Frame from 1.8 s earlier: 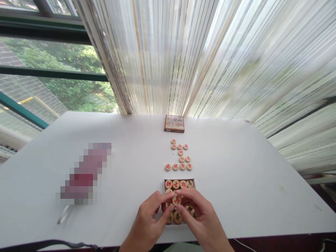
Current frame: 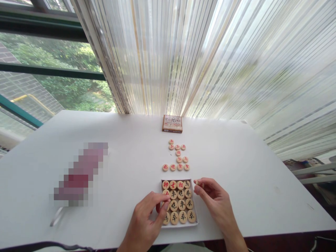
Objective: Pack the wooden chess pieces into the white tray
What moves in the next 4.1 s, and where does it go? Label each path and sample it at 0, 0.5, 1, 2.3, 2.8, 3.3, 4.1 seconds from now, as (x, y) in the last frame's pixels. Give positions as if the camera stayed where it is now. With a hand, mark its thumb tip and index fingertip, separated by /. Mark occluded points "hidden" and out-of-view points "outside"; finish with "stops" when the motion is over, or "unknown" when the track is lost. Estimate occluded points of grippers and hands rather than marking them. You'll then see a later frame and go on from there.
round wooden chess piece with red character: (197, 183) (195, 184) (191, 190) (189, 194) stops
round wooden chess piece with red character: (185, 160) (185, 160) (185, 160) (185, 160) (188, 159) (196, 161) (195, 162)
left hand: (166, 204)/(170, 201) (166, 204)/(170, 201) (167, 204)/(170, 200) (166, 205)/(170, 202) (165, 204)/(169, 201) (165, 204)/(169, 201) (160, 193)/(161, 186)
right hand: (197, 187)/(196, 184) (199, 185)/(194, 183) (194, 190)/(193, 191) (199, 172)/(195, 171) (197, 164)/(187, 158) (197, 163)/(194, 159) (197, 167)/(192, 159)

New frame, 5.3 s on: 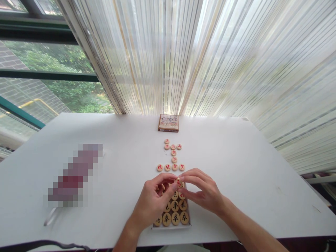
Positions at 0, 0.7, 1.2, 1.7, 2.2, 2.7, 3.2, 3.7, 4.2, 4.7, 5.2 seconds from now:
round wooden chess piece with red character: (179, 183) (179, 183) (178, 182) (177, 183) (182, 177) (183, 176) (185, 176) (183, 176) (183, 177) (181, 182) (182, 184)
left hand: (177, 184)/(177, 178) (177, 188)/(178, 177) (176, 186)/(176, 178) (175, 185)/(175, 181) (171, 184)/(174, 178) (174, 190)/(177, 184) stops
right hand: (182, 189)/(179, 181) (181, 189)/(178, 179) (181, 190)/(177, 181) (181, 190)/(176, 182) (186, 183)/(181, 180) (187, 178)/(181, 177) (187, 179)/(184, 178) (187, 179)/(180, 178) (185, 182)/(179, 175) (185, 187)/(181, 185) (186, 190)/(182, 190)

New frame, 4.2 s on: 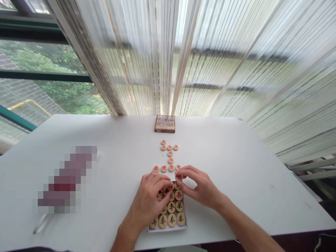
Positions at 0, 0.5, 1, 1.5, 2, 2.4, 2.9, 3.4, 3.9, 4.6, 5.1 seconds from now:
round wooden chess piece with red character: (178, 178) (178, 183) stops
left hand: (170, 189)/(173, 187) (171, 189)/(173, 187) (171, 189)/(173, 187) (171, 189)/(174, 187) (170, 189)/(174, 187) (170, 190)/(173, 188) (170, 185)/(173, 183) (169, 155)/(171, 153) (174, 139)/(175, 138) (177, 146)/(177, 143) (178, 146)/(179, 145)
right hand: (181, 183)/(175, 176) (181, 188)/(177, 186) (182, 191)/(178, 191) (182, 191)/(177, 190) (181, 194)/(178, 189) (182, 192)/(178, 189) (186, 188)/(182, 183) (205, 195)/(200, 191) (204, 191)/(199, 190) (203, 187)/(199, 187) (202, 186)/(199, 186)

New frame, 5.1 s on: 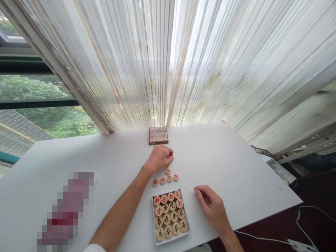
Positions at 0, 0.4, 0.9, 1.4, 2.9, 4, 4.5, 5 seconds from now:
round wooden chess piece with red character: (171, 155) (168, 146) (185, 182) (180, 198) (188, 203) (181, 228) (184, 233) (185, 231)
left hand: (172, 156)/(173, 155) (170, 149)/(170, 145) (187, 187)/(188, 181) (181, 209)/(181, 199) (150, 217)/(152, 212) (183, 237)/(184, 219) (183, 239)/(186, 229) (183, 239)/(185, 226)
right hand: (198, 191)/(195, 192) (198, 191)/(195, 191) (198, 191)/(194, 188) (184, 201)/(184, 198) (188, 209)/(187, 199) (185, 234)/(178, 222) (186, 235)/(182, 230) (191, 232)/(185, 223)

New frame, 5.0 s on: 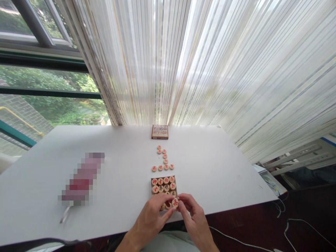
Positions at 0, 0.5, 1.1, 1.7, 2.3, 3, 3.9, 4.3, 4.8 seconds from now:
round wooden chess piece with red character: (175, 203) (177, 196) (177, 193) (173, 194) stops
left hand: (174, 208)/(176, 200) (165, 201)/(169, 194) (153, 193)/(156, 189) (152, 193)/(155, 188) (153, 193)/(156, 187) (171, 198)/(172, 197) (165, 184)/(167, 185) (159, 148)/(161, 146) (165, 149)/(165, 148)
right hand: (180, 202)/(176, 198) (179, 199)/(177, 196) (178, 194)/(176, 194) (173, 192)/(174, 196) (173, 194)/(172, 195) (179, 196)/(176, 193) (179, 194)/(176, 195) stops

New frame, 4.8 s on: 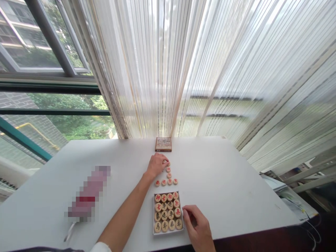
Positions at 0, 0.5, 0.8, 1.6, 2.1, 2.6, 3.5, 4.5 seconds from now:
round wooden chess piece with red character: (168, 164) (171, 159) (173, 156) (155, 197) (170, 216) (166, 215) (187, 199) (191, 199)
right hand: (184, 211)/(182, 212) (184, 211)/(181, 212) (185, 212)/(182, 212) (186, 208)/(184, 205) (171, 216)/(170, 215) (168, 216)/(166, 217) (186, 201)/(185, 197) (187, 201)/(189, 199)

